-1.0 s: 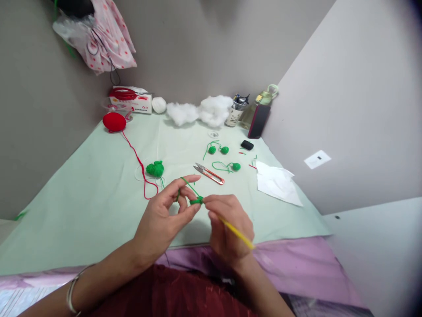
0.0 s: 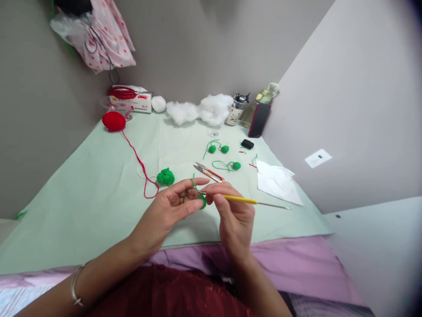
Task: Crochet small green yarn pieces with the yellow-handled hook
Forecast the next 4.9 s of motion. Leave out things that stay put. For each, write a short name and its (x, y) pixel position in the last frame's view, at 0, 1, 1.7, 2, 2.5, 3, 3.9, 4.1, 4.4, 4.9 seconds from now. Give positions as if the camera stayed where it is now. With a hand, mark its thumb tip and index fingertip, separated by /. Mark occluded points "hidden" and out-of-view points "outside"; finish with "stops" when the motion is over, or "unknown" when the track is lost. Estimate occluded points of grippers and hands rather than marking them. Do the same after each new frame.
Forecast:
yellow-handled crochet hook: (243, 200) (244, 201) (248, 202) (242, 187) (241, 189) (216, 245) (245, 196) (244, 188) (252, 223) (239, 238)
small green crochet piece: (202, 202) (201, 201) (201, 199) (195, 204) (203, 201) (204, 202) (205, 203) (201, 202) (197, 198) (195, 198)
right hand: (219, 192)/(208, 194) (218, 194)/(207, 197) (216, 195)/(207, 195) (228, 186)/(218, 193) (229, 187)/(219, 193) (206, 214)/(196, 205) (220, 191)/(211, 193) (229, 188)/(217, 195) (221, 210)/(209, 207) (211, 216)/(200, 209)

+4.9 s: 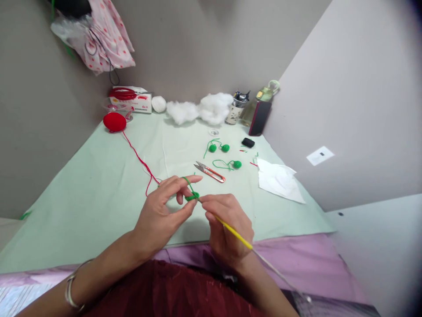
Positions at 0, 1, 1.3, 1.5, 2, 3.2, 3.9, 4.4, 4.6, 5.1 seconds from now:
yellow-handled crochet hook: (237, 235) (249, 194) (234, 239) (240, 234) (214, 242) (259, 213) (250, 199) (250, 197) (236, 236) (242, 202)
small green crochet piece: (194, 196) (198, 201) (197, 197) (202, 206) hidden (196, 197) (199, 201) (197, 200) (195, 200) (202, 201)
left hand: (195, 198)/(202, 181) (199, 198)/(201, 176) (202, 196)/(198, 172) (203, 198)/(207, 179) (201, 195)/(202, 176) (200, 195)/(203, 177) (202, 196)/(203, 179) (199, 198)/(201, 183) (201, 201)/(199, 183) (206, 197)/(205, 177)
right hand: (210, 214)/(199, 207) (230, 193)/(216, 196) (210, 211)/(197, 204) (215, 211)/(204, 204) (206, 209)/(195, 198) (231, 203)/(219, 198) (225, 196)/(214, 197) (227, 195)/(212, 196) (207, 213)/(195, 206) (212, 197)/(203, 195)

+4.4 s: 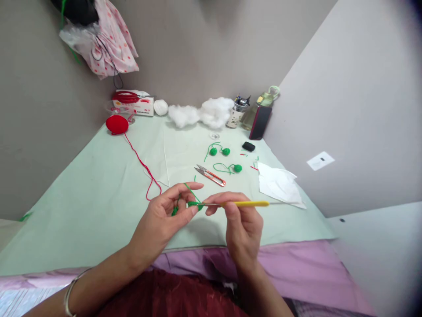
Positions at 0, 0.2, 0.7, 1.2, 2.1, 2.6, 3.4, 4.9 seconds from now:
yellow-handled crochet hook: (251, 203) (237, 242) (242, 208) (240, 202) (252, 202) (251, 212) (216, 243) (232, 237)
small green crochet piece: (197, 205) (196, 205) (202, 206) (200, 204) (198, 204) (192, 197) (193, 205) (198, 203)
left hand: (200, 203)/(201, 188) (201, 206)/(200, 188) (207, 202)/(206, 182) (202, 202)/(205, 184) (200, 199)/(203, 184) (199, 193)/(203, 183) (202, 204)/(201, 182) (201, 204)/(201, 183)
right hand: (227, 201)/(213, 202) (208, 219)/(196, 211) (213, 202)/(204, 200) (216, 195)/(207, 196) (228, 198)/(217, 200) (222, 201)/(211, 199) (202, 216)/(192, 207) (209, 216)/(198, 208)

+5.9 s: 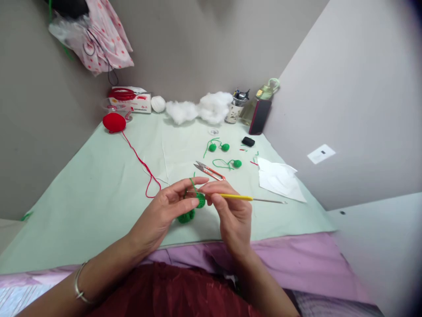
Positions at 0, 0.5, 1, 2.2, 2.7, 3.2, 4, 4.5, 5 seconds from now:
yellow-handled crochet hook: (238, 197) (237, 186) (241, 186) (250, 195) (240, 186) (232, 228) (222, 227) (240, 194) (247, 212)
small green crochet piece: (200, 200) (192, 205) (200, 203) (193, 196) stops
right hand: (215, 191)/(205, 192) (227, 184)/(217, 192) (228, 186)/(215, 192) (225, 191)/(214, 192) (227, 185)/(215, 191) (205, 208)/(194, 201) (204, 204)/(195, 197) (218, 191)/(208, 192) (217, 206)/(205, 203)

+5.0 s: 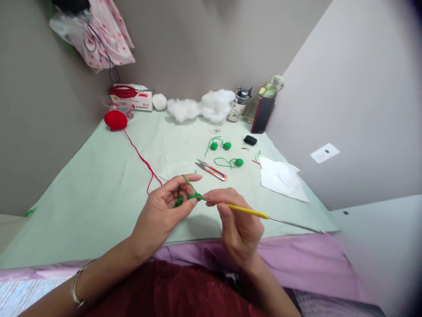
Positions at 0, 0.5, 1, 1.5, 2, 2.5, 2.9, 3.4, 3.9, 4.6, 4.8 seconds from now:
yellow-handled crochet hook: (249, 211) (228, 247) (236, 225) (242, 198) (244, 186) (229, 227) (253, 202) (251, 194) (241, 186) (254, 222) (242, 246)
right hand: (218, 205)/(206, 202) (205, 216)/(196, 207) (209, 206)/(199, 198) (220, 194)/(210, 197) (233, 184)/(223, 191) (211, 201)/(203, 194) (223, 193)/(213, 190) (230, 188)/(219, 189) (227, 185)/(218, 190) (223, 209)/(211, 205) (208, 219)/(200, 210)

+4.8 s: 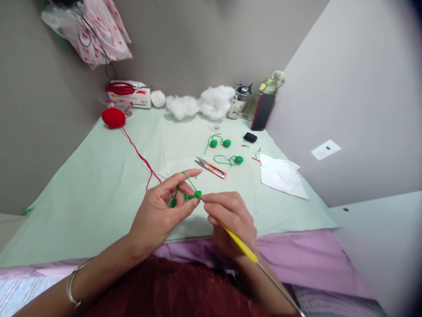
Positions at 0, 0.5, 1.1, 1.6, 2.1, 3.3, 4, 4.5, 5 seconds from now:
yellow-handled crochet hook: (241, 244) (241, 229) (230, 225) (241, 198) (250, 209) (249, 236) (250, 229) (248, 189) (256, 204)
small green crochet piece: (196, 195) (197, 199) (198, 204) (199, 197) (196, 191) (199, 194) (204, 200) (203, 199) (199, 197)
green yarn ball: (173, 203) (187, 216) (192, 211) stops
left hand: (203, 197)/(201, 172) (199, 191)/(204, 176) (205, 192)/(206, 176) (205, 195)/(208, 185) (203, 192)/(204, 183) (204, 202)/(195, 162) (210, 205)/(202, 168) (206, 198)/(200, 168) (203, 197)/(198, 167)
right hand: (206, 216)/(198, 208) (213, 207)/(203, 200) (206, 201)/(196, 193) (215, 193)/(209, 190) (223, 197)/(213, 193) (221, 212)/(213, 203) (222, 210)/(213, 201) (234, 188)/(222, 192) (229, 199)/(217, 199)

